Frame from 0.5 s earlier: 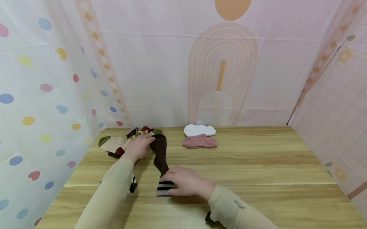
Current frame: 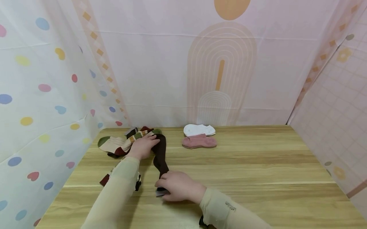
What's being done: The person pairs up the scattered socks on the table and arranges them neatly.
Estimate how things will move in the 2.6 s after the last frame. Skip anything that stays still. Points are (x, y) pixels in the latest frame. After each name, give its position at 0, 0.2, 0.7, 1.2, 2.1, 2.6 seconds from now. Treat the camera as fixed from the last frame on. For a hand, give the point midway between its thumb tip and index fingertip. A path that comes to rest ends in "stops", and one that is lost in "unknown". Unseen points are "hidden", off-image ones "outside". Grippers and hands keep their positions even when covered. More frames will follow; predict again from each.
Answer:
dark brown sock with grey-striped cuff: (160, 160) (160, 160) (159, 162) (158, 162) (161, 162) (170, 160)
right hand: (152, 191) (152, 192) (155, 194) (156, 192) (170, 175) (181, 158)

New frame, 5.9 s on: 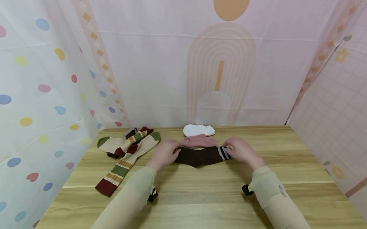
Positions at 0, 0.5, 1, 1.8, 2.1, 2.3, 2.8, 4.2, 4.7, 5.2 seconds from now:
left hand: (173, 147) (177, 158) (176, 161) (173, 161) (171, 159) (168, 158) (158, 153) (118, 146) (108, 147) (102, 149)
right hand: (215, 148) (209, 154) (209, 157) (210, 157) (210, 157) (210, 157) (210, 157) (205, 149) (192, 147) (186, 148)

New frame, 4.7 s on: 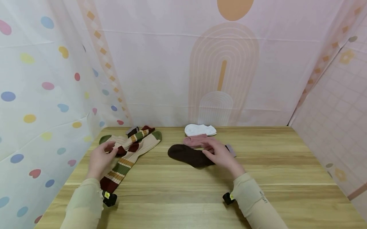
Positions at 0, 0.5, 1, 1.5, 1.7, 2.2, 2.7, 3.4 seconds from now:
dark brown sock with grey-striped cuff: (132, 132) (132, 132) (132, 132) (132, 132) (116, 153) (117, 153) (116, 151) (110, 136)
left hand: (110, 145) (104, 147) (101, 149) (104, 152) (104, 153) (104, 154) (103, 149) (94, 124)
right hand: (193, 146) (188, 147) (184, 150) (181, 152) (180, 153) (173, 156) (171, 156) (169, 154)

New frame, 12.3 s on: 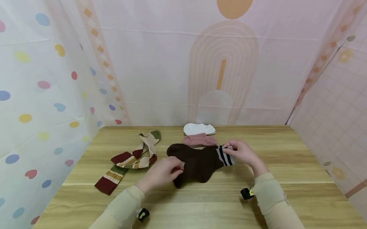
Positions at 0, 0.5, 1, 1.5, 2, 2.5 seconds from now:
dark brown sock with grey-striped cuff: (201, 168) (203, 169) (203, 170) (204, 171) (203, 169) (200, 156)
left hand: (174, 170) (168, 167) (167, 170) (167, 172) (163, 160) (160, 143)
right hand: (215, 149) (217, 151) (220, 152) (221, 153) (223, 151) (222, 143)

